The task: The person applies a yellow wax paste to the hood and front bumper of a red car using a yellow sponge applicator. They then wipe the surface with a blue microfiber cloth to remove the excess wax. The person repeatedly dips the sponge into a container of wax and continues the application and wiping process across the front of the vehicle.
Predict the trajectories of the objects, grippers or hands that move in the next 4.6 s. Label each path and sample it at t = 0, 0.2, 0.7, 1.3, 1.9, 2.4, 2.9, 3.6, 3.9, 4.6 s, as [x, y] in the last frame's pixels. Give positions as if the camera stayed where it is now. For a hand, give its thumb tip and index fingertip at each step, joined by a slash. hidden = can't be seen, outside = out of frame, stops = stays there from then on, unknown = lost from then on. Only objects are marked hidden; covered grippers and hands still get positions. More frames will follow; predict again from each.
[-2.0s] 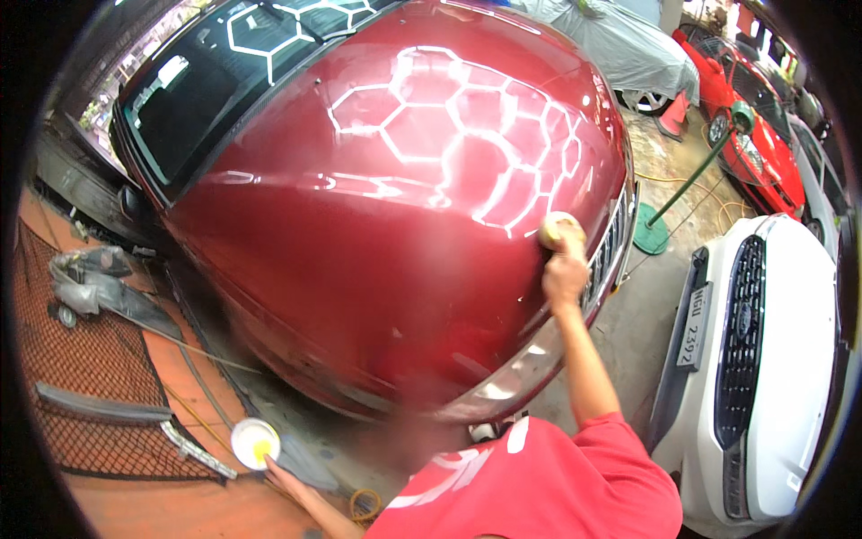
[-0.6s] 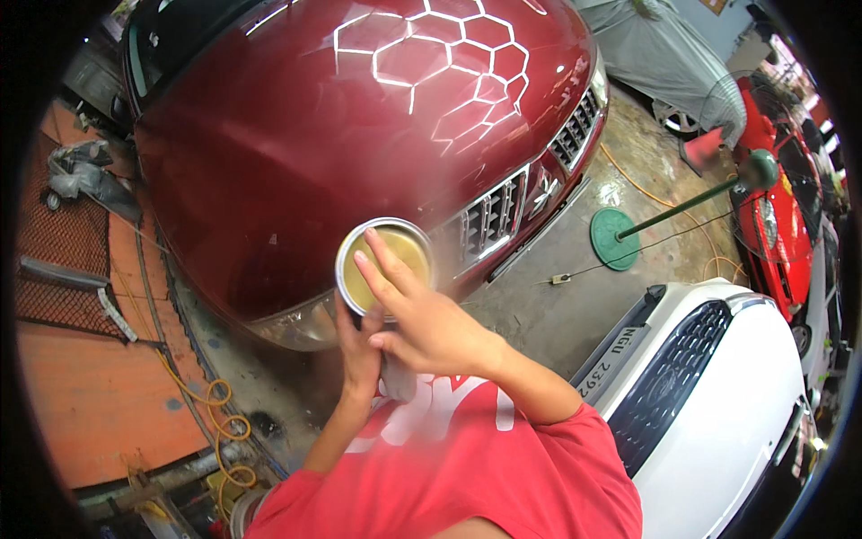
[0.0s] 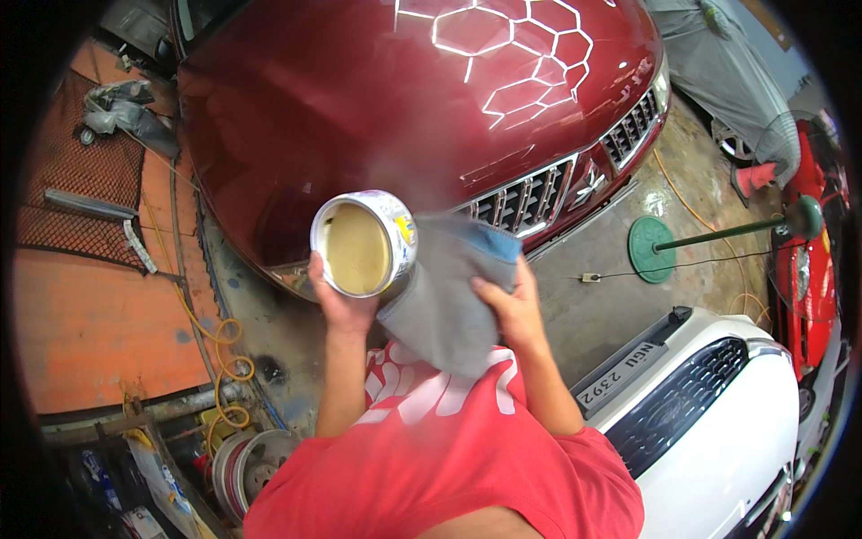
round wax tin with colorful label: [364, 243] [333, 256] [355, 285] [421, 279] [453, 299] [427, 281] [339, 259] [310, 260] [411, 209] [451, 231]
yellow sponge applicator: [356, 249] [328, 264] [350, 297] [418, 303] [450, 321] [423, 304] [334, 280] [305, 277] [406, 235] [452, 257]
blue-gray microfiber cloth: [450, 290] [582, 178] [485, 93] [413, 157] [497, 136] [448, 135] [367, 134] [572, 47] [314, 137] [430, 128]
left hand: [309, 254]/[344, 225] [283, 263]/[314, 234] [307, 283]/[338, 261] [361, 293]/[390, 248] [396, 305]/[411, 264] [376, 288]/[397, 257] [288, 268]/[329, 244] [267, 266]/[304, 243] [357, 224]/[395, 200] [417, 250]/[421, 222]
right hand: [476, 280]/[484, 244] [558, 209]/[612, 161] [458, 115]/[486, 73] [403, 199]/[384, 155] [469, 173]/[478, 126] [434, 175]/[435, 121] [360, 167]/[349, 122] [554, 36]/[560, 29] [294, 175]/[282, 131] [420, 175]/[401, 126]

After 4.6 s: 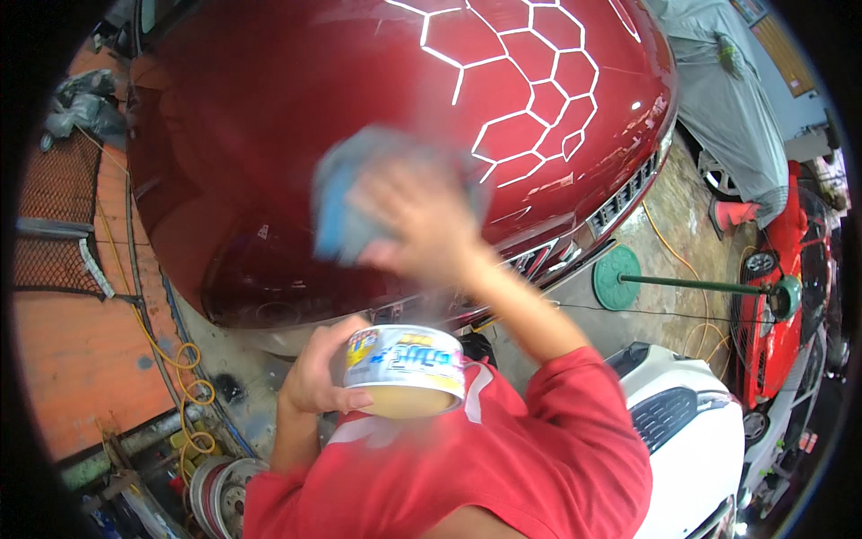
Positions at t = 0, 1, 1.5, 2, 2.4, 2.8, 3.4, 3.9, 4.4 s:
round wax tin with colorful label: [404, 369] [305, 342] [325, 336] [319, 353] [329, 337] [291, 300] [271, 357] [288, 367] [316, 358]
yellow sponge applicator: [403, 400] [350, 376] [326, 364] [321, 377] [331, 360] [286, 334] [268, 381] [284, 387] [312, 383]
blue-gray microfiber cloth: [396, 197] [244, 146] [256, 113] outside outside [304, 81] [271, 109] [408, 127] [358, 99]
left hand: [367, 406]/[374, 341] [285, 377]/[295, 328] [301, 364]/[312, 320] [274, 373]/[296, 336] [282, 358]/[296, 317] [232, 333]/[263, 259] [237, 379]/[259, 330] [249, 375]/[280, 340] [285, 378]/[312, 339]
right hand: [378, 253]/[361, 193] [215, 190]/[209, 143] [236, 144]/[230, 112] [323, 19]/[335, 3] outside [290, 105]/[295, 84] [264, 132]/[265, 109] [392, 168]/[387, 118] [355, 129]/[342, 87]

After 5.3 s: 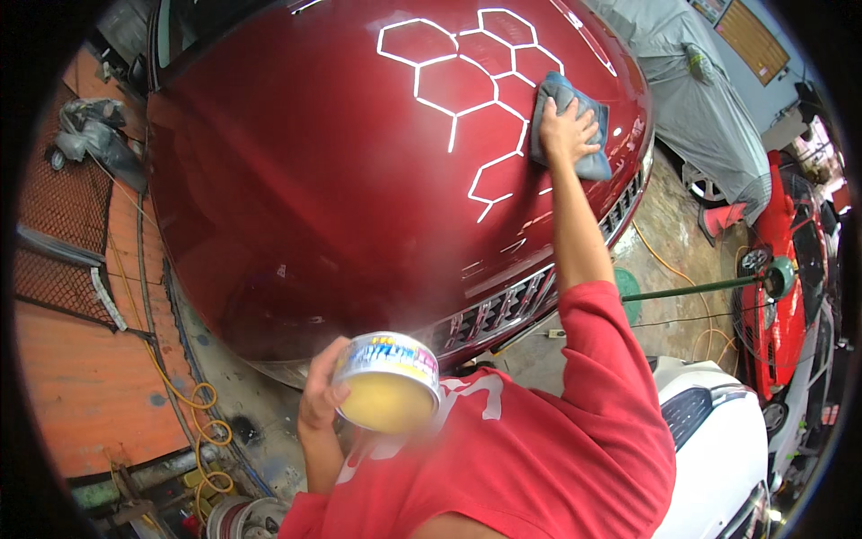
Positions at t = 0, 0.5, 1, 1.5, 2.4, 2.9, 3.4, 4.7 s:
round wax tin with colorful label: [387, 381] [523, 237] [568, 374] [540, 393] [525, 428] [521, 419] [522, 410] [511, 422]
yellow sponge applicator: [385, 402] [521, 240] [567, 374] [539, 393] [523, 431] [519, 420] [520, 409] [510, 422]
blue-gray microfiber cloth: [571, 127] [472, 149] [506, 78] [369, 26] [455, 35] [351, 18] [457, 27] [538, 67]
left hand: [351, 386]/[365, 350] [494, 208]/[497, 206] [528, 92]/[508, 55] [396, 17]/[363, 7] [481, 46]/[466, 31] [375, 8]/[337, 2] [479, 41]/[466, 27] [532, 89]/[544, 80]
right hand: [542, 99]/[570, 94] [535, 249]/[545, 188] [577, 377]/[588, 375] [547, 389]/[552, 382] [529, 426]/[537, 424] [528, 414]/[531, 416] [525, 408]/[532, 409] [517, 420]/[528, 419]

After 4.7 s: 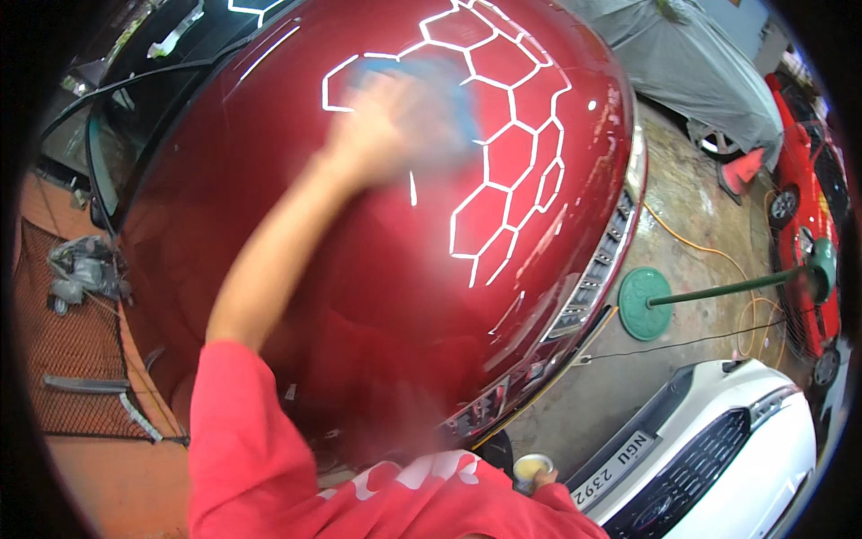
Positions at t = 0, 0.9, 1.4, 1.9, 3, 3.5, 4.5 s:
round wax tin with colorful label: [533, 470] [555, 459] [478, 500] [305, 525] [309, 527] [302, 529] [250, 502]
yellow sponge applicator: [532, 470] [552, 459] [477, 502] [306, 528] [311, 530] [301, 533] [252, 510]
blue-gray microfiber cloth: [415, 110] [229, 317] [211, 335] [184, 400] [217, 430] [311, 423] [280, 118]
left hand: [432, 137]/[447, 115] [249, 314]/[222, 285] [239, 315]/[214, 282] [298, 528]/[283, 496] [300, 531]/[294, 494] [294, 533]/[292, 496] [235, 507]/[233, 470]
right hand: [539, 469]/[552, 464] [561, 456]/[564, 448] [489, 498]/[489, 474] [259, 473]/[240, 433] [243, 440]/[211, 415] [319, 419]/[305, 392] [280, 145]/[291, 96]

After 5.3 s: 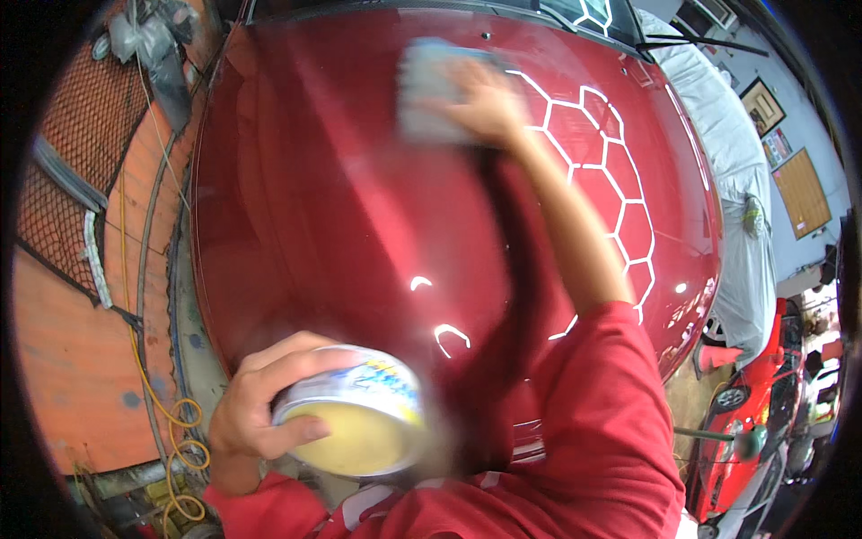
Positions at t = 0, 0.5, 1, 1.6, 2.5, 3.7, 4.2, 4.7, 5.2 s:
round wax tin with colorful label: [350, 411] [350, 432] [297, 486] [225, 466] [427, 395] [422, 310] [262, 339] [452, 335] [513, 343]
yellow sponge applicator: [346, 437] [348, 452] [295, 499] [225, 476] [422, 415] [423, 338] [255, 354] [448, 359] [510, 368]
blue-gray microfiber cloth: [454, 92] [327, 156] [526, 139] [521, 69] [432, 90] [447, 20] [662, 106] [537, 59] [486, 55]
left hand: [325, 437]/[339, 352] [326, 455]/[330, 376] [280, 498]/[273, 429] [203, 466]/[185, 409] [411, 412]/[395, 336] [424, 343]/[407, 280] [242, 364]/[234, 318] [439, 357]/[453, 294] [485, 361]/[511, 302]
right hand: [448, 113]/[458, 70] [299, 203]/[307, 127] [483, 154]/[496, 122] [473, 83]/[483, 71] [406, 97]/[403, 75] [434, 27]/[441, 30] [634, 85]/[635, 83] [523, 71]/[527, 68] [465, 58]/[465, 50]

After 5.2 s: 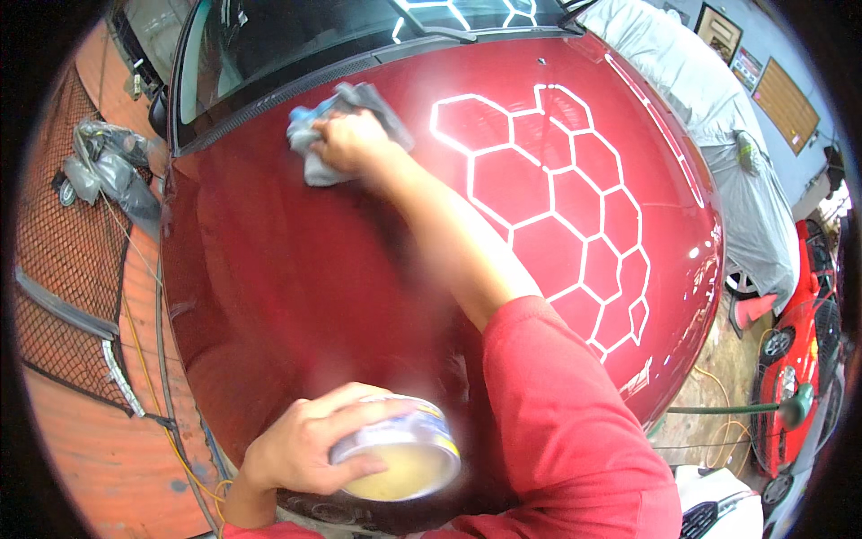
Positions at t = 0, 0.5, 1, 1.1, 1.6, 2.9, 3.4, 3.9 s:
round wax tin with colorful label: [396, 449] [263, 490] [345, 432] [306, 435] [469, 377] [248, 481] [192, 464] [193, 446]
yellow sponge applicator: [395, 472] [262, 507] [340, 450] [301, 450] [473, 405] [249, 496] [191, 478] [193, 461]
blue-gray microfiber cloth: [345, 132] [493, 75] [626, 116] [674, 146] [421, 77] [341, 124] [222, 260] [207, 174]
left hand: [371, 468]/[386, 413] [234, 499]/[222, 447] [325, 444]/[311, 391] [278, 452]/[269, 406] [471, 410]/[433, 343] [234, 500]/[234, 458] [176, 474]/[189, 440] [174, 456]/[192, 424]
right hand: [336, 138]/[336, 127] [459, 90]/[464, 76] [612, 119]/[603, 100] [652, 136]/[647, 118] [399, 75]/[414, 59] [319, 154]/[312, 125] [223, 265]/[207, 235] [204, 179]/[210, 152]

